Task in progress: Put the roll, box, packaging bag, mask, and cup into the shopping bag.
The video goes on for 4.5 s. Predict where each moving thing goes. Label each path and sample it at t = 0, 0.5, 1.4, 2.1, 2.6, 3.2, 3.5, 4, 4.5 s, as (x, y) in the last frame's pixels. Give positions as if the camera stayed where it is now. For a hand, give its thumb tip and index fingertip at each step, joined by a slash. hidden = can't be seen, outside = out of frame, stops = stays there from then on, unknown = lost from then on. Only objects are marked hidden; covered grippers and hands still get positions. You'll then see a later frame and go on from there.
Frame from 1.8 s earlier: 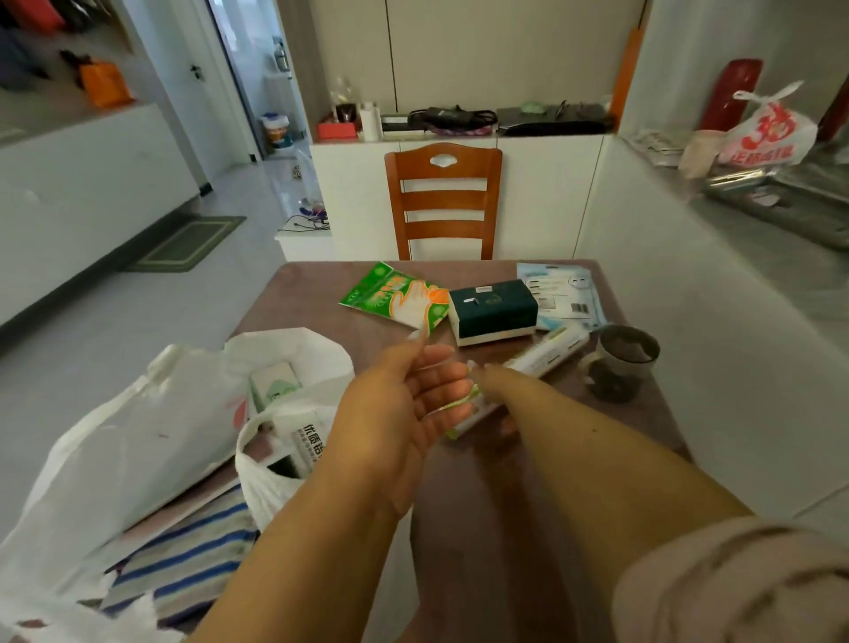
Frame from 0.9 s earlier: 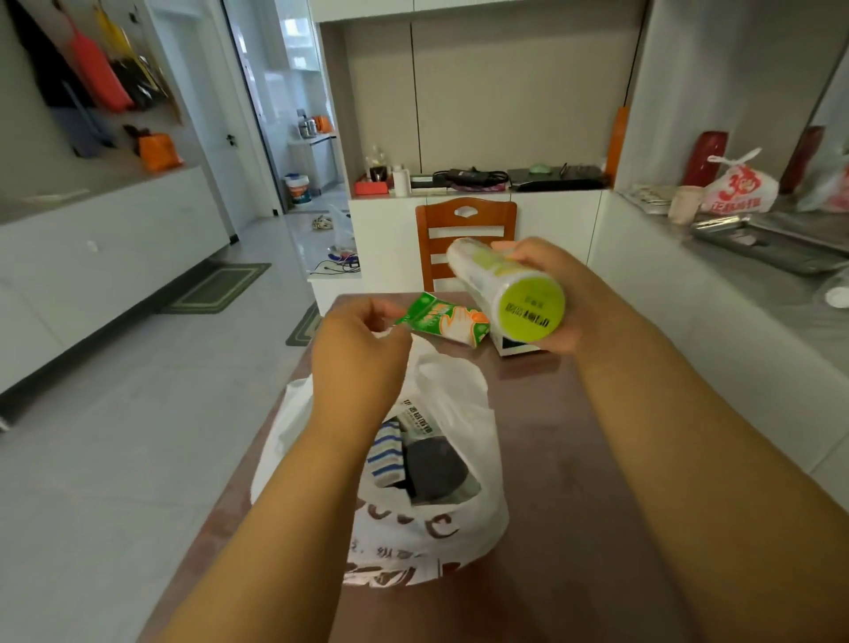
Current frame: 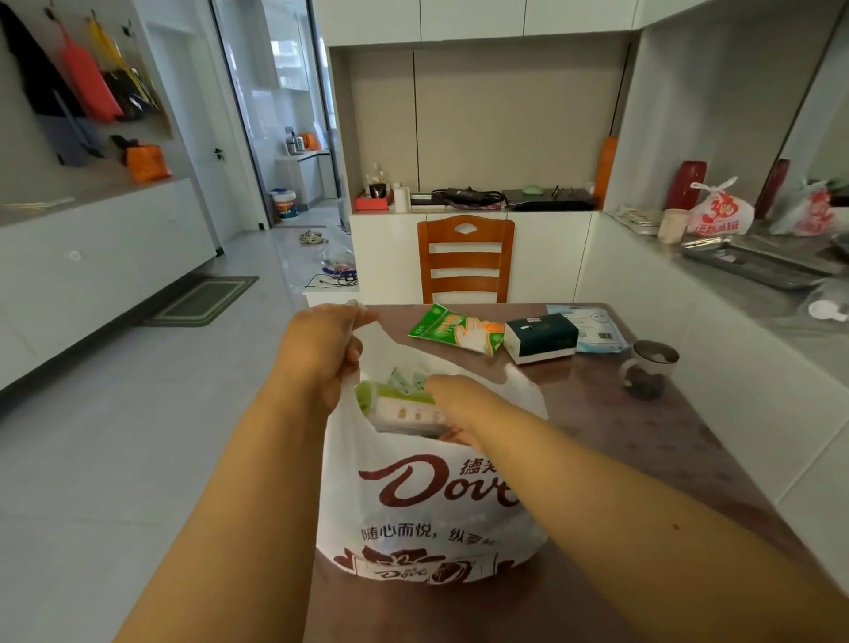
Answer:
white Dove shopping bag: (427, 471) (433, 464) (432, 473) (455, 388) (455, 427) stops
white roll with lime green end: (414, 411) (415, 415) (458, 389) stops
dark green box: (540, 337) (540, 337) (540, 337) (540, 337) (540, 337) (540, 337) (540, 337) (540, 334) (520, 324)
left hand: (354, 310)/(376, 315) (347, 291)/(362, 290) (380, 310)/(366, 305) (343, 221)/(355, 208) (398, 294)/(406, 287) (462, 247)/(466, 254) (476, 228)/(480, 235) (459, 247)/(464, 249) (450, 256)/(446, 259)
right hand: (433, 390)/(421, 405) (420, 415)/(415, 396) (542, 385)/(560, 359) (529, 213)/(540, 184) (519, 290)/(523, 272) (554, 282)/(552, 281) (538, 302)/(536, 306) (528, 342)/(517, 315) (511, 322)/(513, 301)

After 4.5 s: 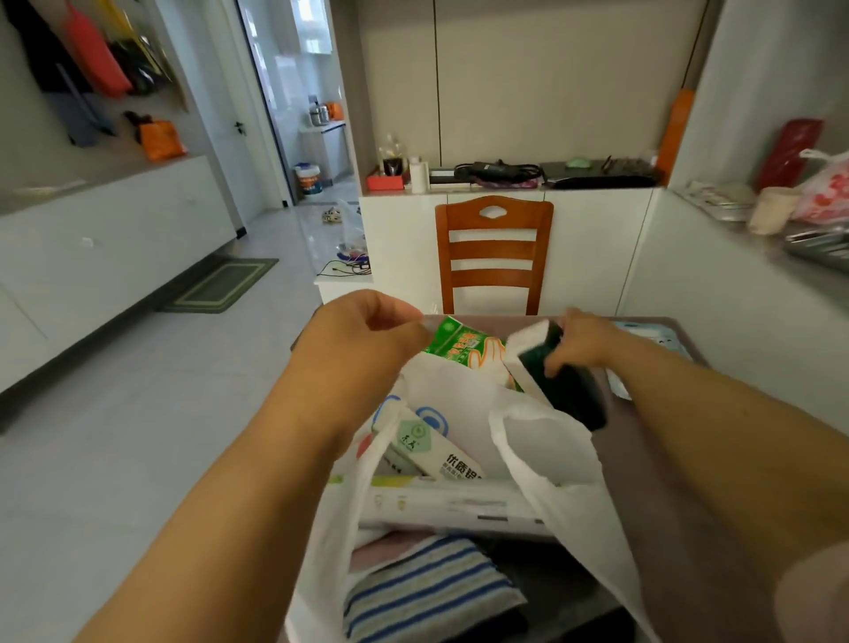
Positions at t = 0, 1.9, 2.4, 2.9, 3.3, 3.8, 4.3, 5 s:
white Dove shopping bag: (464, 517) (486, 493) (445, 574) (442, 592) (440, 593) (443, 579) (453, 564) (490, 503)
dark green box: (557, 375) (414, 489) stops
green and orange glove packet: (474, 351) (486, 348) (475, 225) (461, 384) (471, 540) (532, 322) stops
left hand: (432, 316)/(426, 321) (374, 301)/(417, 316) (316, 294)/(357, 313) (254, 295)/(322, 325) (257, 289)/(332, 322) (347, 285)/(397, 319) (408, 244)/(451, 287) (452, 185)/(492, 230)
right hand: (544, 378)/(548, 342) (499, 361)/(497, 359) (523, 144)/(533, 114) (472, 202)/(438, 230) (378, 502)/(337, 424) (553, 331)/(555, 348) (497, 418)/(481, 383) (642, 219)/(582, 264)

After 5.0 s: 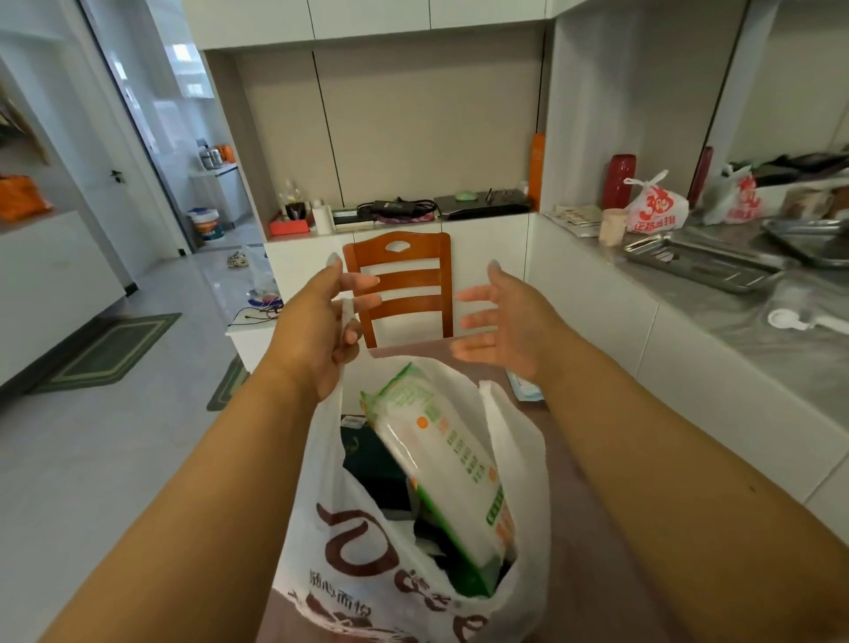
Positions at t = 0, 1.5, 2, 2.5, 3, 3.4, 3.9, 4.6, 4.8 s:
white Dove shopping bag: (411, 517) (419, 417) (420, 417) (414, 431) (401, 443) (391, 454) (393, 448) (413, 440) (415, 433)
light blue mask packet: (525, 387) (525, 387) (532, 356) (454, 270) (348, 247) (398, 309) (359, 315) (374, 407) (374, 407)
left hand: (333, 258)/(374, 286) (331, 267)/(373, 285) (333, 274)/(371, 284) (314, 269)/(350, 280) (305, 294)/(353, 313) (311, 314)/(372, 330) (252, 293)/(301, 302) (281, 275)/(330, 288) (297, 278)/(345, 287)
right hand: (485, 266)/(453, 302) (534, 344)/(519, 366) (527, 375)/(526, 385) (475, 237)/(479, 203) (359, 225)/(380, 197) (396, 277)/(426, 288) (391, 336)/(398, 316) (524, 305)/(519, 315) (569, 392)/(587, 389)

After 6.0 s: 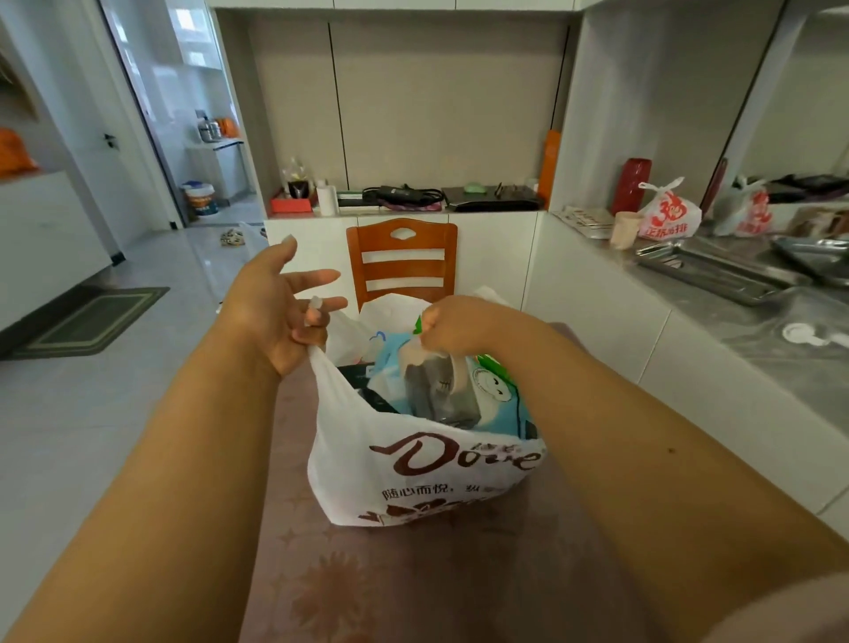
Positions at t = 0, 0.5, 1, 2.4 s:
translucent grey cup: (440, 384) (472, 406) (471, 391) (471, 391)
left hand: (297, 244)/(340, 279) (333, 253)/(359, 274) (349, 282)/(354, 282) (361, 285)/(338, 257)
right hand: (418, 338)/(431, 347) (422, 351)/(428, 338) (480, 277)/(491, 253) (479, 283)/(497, 239)

